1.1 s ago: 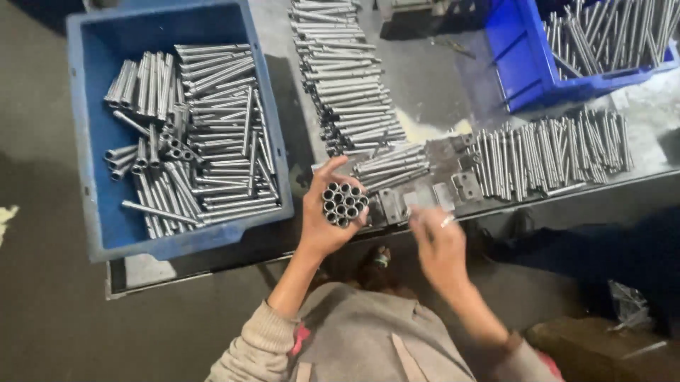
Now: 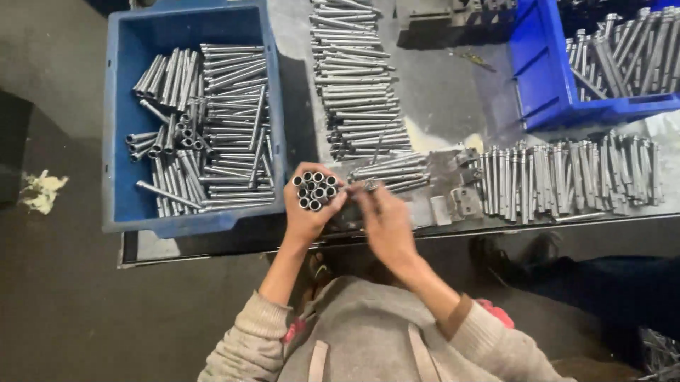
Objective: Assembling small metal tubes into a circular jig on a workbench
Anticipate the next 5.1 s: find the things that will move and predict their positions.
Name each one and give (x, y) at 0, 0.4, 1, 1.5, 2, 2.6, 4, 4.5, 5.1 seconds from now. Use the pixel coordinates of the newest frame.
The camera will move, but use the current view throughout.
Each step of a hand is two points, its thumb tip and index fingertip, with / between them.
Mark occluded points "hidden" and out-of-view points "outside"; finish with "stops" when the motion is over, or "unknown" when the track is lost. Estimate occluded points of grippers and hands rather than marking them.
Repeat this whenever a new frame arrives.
bundle of metal tubes: (316, 191) (314, 190) (312, 196) (324, 196) (325, 204) (307, 193) (314, 195) (320, 195) (328, 200)
small metal tube: (359, 188) (350, 253) (347, 266) hidden hidden hidden hidden hidden hidden
small metal tube: hidden hidden hidden hidden (364, 193) (349, 267) (366, 247) (414, 218) hidden
left hand: (349, 194)/(333, 176) (342, 195)/(328, 176) (340, 200)/(328, 183) (348, 201)/(334, 180) (352, 207)/(338, 187) (333, 194)/(326, 185) (338, 196)/(334, 192) (348, 190)/(335, 185) (358, 204)/(344, 186)
right hand: (359, 196)/(351, 190) (351, 244)/(336, 258) (345, 240)/(338, 257) (384, 193)/(382, 195) (372, 194)/(368, 185) (347, 236)/(338, 261) (389, 264)/(361, 248) (398, 234)/(404, 229) (357, 219)/(353, 193)

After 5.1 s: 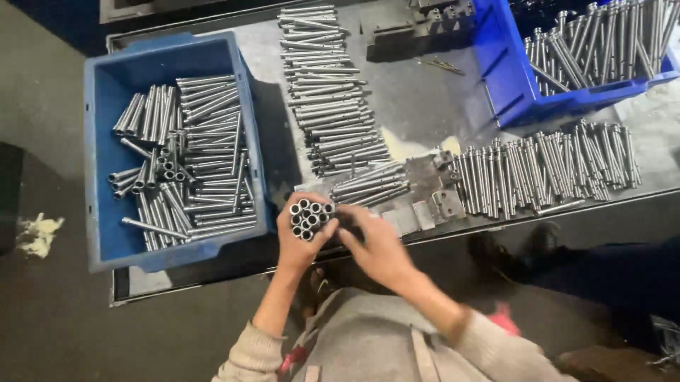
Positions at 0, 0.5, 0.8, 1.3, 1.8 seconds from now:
bundle of metal tubes: (309, 218) (293, 214) (295, 213) (306, 209) (304, 218)
small metal tube: (340, 214) (339, 269) (334, 273) (403, 230) hidden
left hand: (338, 219)/(323, 203) (319, 214)/(311, 203) (320, 215)/(313, 204) (329, 203)/(323, 199) (332, 210)/(321, 204)
right hand: (342, 233)/(336, 208) (338, 268)/(330, 285) (333, 265)/(326, 285) (384, 238)/(387, 237) (511, 167)/(552, 141)

